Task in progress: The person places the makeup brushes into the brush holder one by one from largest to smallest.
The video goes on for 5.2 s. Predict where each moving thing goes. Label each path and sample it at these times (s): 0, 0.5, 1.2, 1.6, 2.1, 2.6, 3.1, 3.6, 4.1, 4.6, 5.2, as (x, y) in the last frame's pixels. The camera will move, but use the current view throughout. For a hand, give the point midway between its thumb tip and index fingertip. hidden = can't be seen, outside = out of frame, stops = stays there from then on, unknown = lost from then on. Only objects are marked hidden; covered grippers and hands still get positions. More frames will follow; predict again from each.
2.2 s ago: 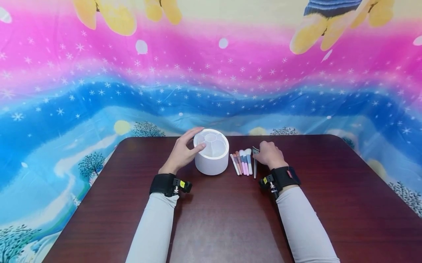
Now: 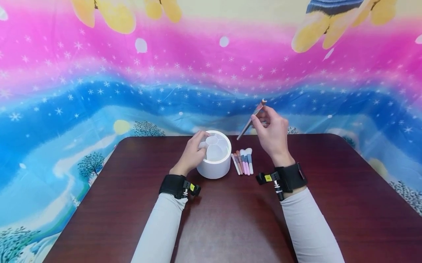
dark metallic fan brush: (251, 121) (238, 122) (229, 132) (229, 137) stops
white makeup brush: (250, 161) (250, 161) (250, 161) (250, 161) (250, 161) (250, 161) (250, 161) (252, 160) (256, 158) (257, 144) (249, 130)
right hand: (256, 113) (242, 120) (232, 130) (244, 121) (259, 126) (257, 141) (255, 150) (257, 157) (259, 156) (258, 140) (251, 126)

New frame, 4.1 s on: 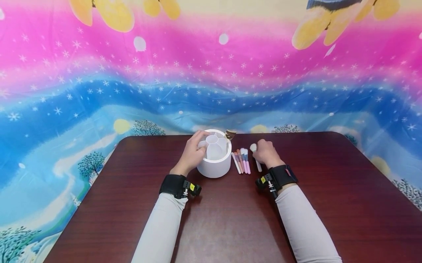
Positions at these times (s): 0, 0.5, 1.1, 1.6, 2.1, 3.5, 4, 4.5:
white makeup brush: (256, 157) (257, 142) (249, 128) (243, 126) (238, 123) (220, 135) stops
right hand: (259, 154) (259, 138) (251, 124) (246, 123) (242, 122) (237, 126) (246, 124) (251, 133)

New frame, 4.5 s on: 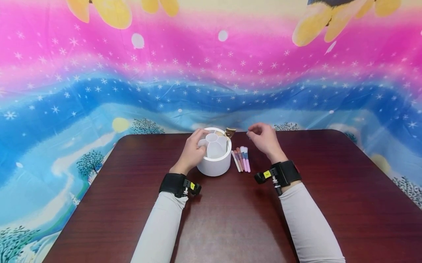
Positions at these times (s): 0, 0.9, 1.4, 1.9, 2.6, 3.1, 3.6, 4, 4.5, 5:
pink makeup brush: (247, 160) (252, 159) (253, 150) (254, 137) (249, 130) (237, 130) (233, 133) (228, 139) stops
right hand: (250, 132) (255, 157) (257, 148) (257, 134) (252, 127) (241, 129) (236, 132) (237, 133) (243, 130) (249, 140)

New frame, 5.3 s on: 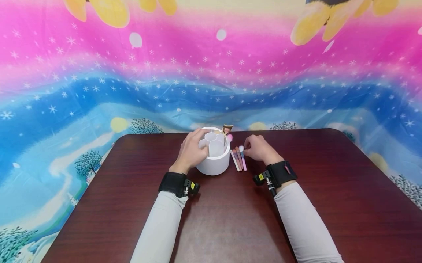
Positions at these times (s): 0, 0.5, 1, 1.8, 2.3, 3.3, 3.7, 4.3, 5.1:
pink brush with blue ferrule: (243, 158) (245, 158) (248, 158) (251, 156) (247, 132) (234, 130) (230, 134) (227, 138) (227, 134)
right hand: (247, 151) (247, 155) (252, 155) (253, 154) (249, 130) (237, 130) (233, 135) (231, 138) (245, 138)

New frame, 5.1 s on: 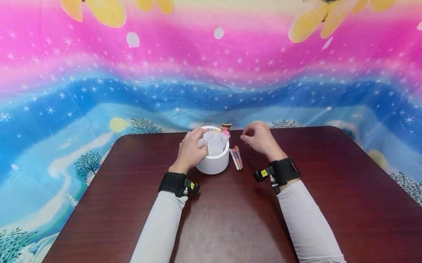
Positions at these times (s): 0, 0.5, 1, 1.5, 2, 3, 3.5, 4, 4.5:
mauve brush with orange bristles: (239, 157) (239, 157) (241, 156) (245, 154) (246, 145) (239, 127) (228, 133) (225, 139) (225, 146)
right hand: (244, 137) (242, 150) (243, 155) (249, 157) (248, 147) (239, 130) (230, 136) (226, 142) (230, 141)

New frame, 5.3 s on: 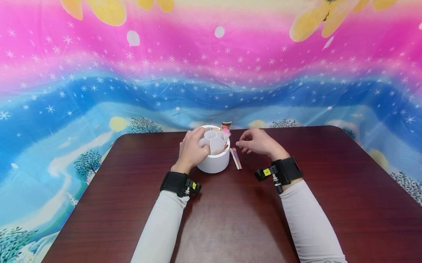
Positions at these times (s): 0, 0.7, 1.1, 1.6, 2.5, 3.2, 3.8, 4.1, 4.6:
beige brush with orange bristles: (237, 159) (237, 159) (241, 158) (246, 157) (241, 140) (234, 133) (225, 138) (224, 141) (223, 143)
right hand: (241, 144) (239, 153) (240, 155) (246, 156) (240, 135) (234, 131) (226, 138) (226, 140) (225, 144)

